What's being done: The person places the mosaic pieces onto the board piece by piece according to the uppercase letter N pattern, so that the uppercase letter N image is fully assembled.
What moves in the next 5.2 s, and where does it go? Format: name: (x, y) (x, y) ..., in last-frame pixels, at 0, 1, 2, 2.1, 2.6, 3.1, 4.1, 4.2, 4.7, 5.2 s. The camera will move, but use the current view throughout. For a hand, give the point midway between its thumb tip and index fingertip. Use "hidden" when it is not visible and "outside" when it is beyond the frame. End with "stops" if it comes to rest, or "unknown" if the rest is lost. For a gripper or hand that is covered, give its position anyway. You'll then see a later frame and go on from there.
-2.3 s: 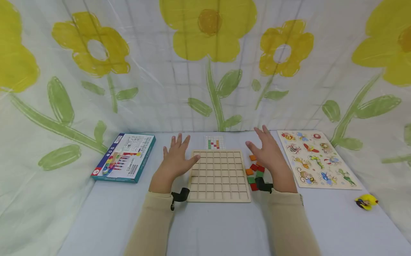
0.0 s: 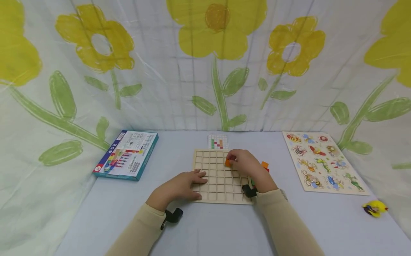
orange square tile: (265, 165) (265, 165) (264, 165) (264, 165) (264, 164) (231, 168) (228, 173) stops
right hand: (225, 160) (225, 165) (261, 166) (261, 166) (260, 162) (231, 166) (227, 172) (227, 172) (247, 165) (250, 173)

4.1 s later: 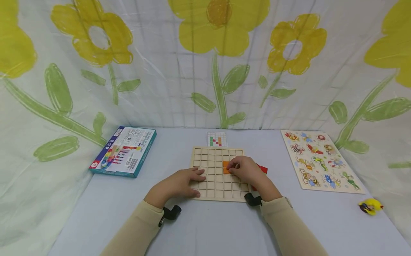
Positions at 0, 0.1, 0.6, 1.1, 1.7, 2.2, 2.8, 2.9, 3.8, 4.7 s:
orange square tile: (251, 171) (251, 171) (251, 171) (251, 170) (252, 170) (230, 172) (227, 178) stops
right hand: (226, 170) (226, 170) (246, 163) (249, 171) (250, 172) (230, 171) (226, 176) (226, 177) (251, 163) (261, 171)

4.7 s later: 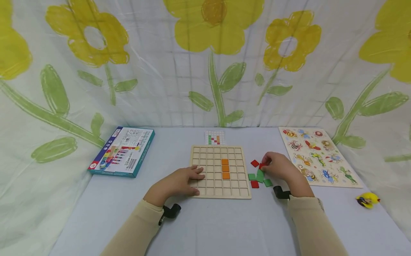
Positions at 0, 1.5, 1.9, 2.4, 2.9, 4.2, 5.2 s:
red square tile: (263, 166) (226, 182) stops
red square tile: (255, 164) (255, 164) (255, 164) (255, 163) (255, 163) (218, 171) (217, 175)
right hand: (259, 168) (225, 182) (225, 183) (234, 172) (254, 165) (216, 170) (214, 175)

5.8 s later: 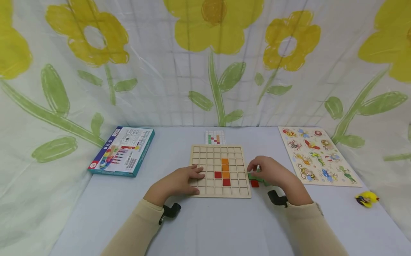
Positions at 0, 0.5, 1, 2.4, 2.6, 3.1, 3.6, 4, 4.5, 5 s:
red square tile: (255, 183) (254, 183) (254, 183) (210, 167) stops
right hand: (247, 174) (251, 186) (251, 187) (208, 167) (208, 167) (208, 168) (214, 154) (249, 162) (246, 176) (248, 175)

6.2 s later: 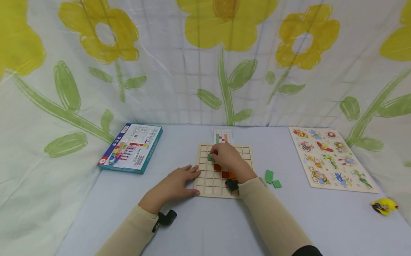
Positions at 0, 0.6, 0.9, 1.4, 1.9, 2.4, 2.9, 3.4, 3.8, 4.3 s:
green square tile: (269, 173) (269, 173) (269, 173) (269, 173) (268, 174) (269, 174) (230, 164) (210, 165) stops
right hand: (207, 157) (208, 159) (216, 153) (257, 162) (266, 175) (265, 174) (229, 163) (207, 162) (207, 165) (207, 167)

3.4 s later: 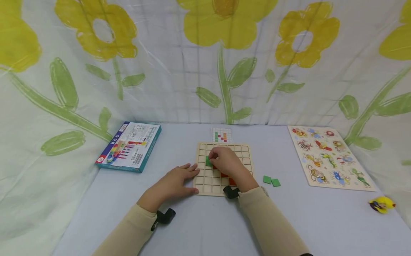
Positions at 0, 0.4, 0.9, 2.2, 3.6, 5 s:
green square tile: (275, 183) (275, 183) (275, 183) (275, 182) (208, 171) (208, 173)
right hand: (206, 161) (206, 164) (206, 165) (271, 183) (206, 168) (216, 167)

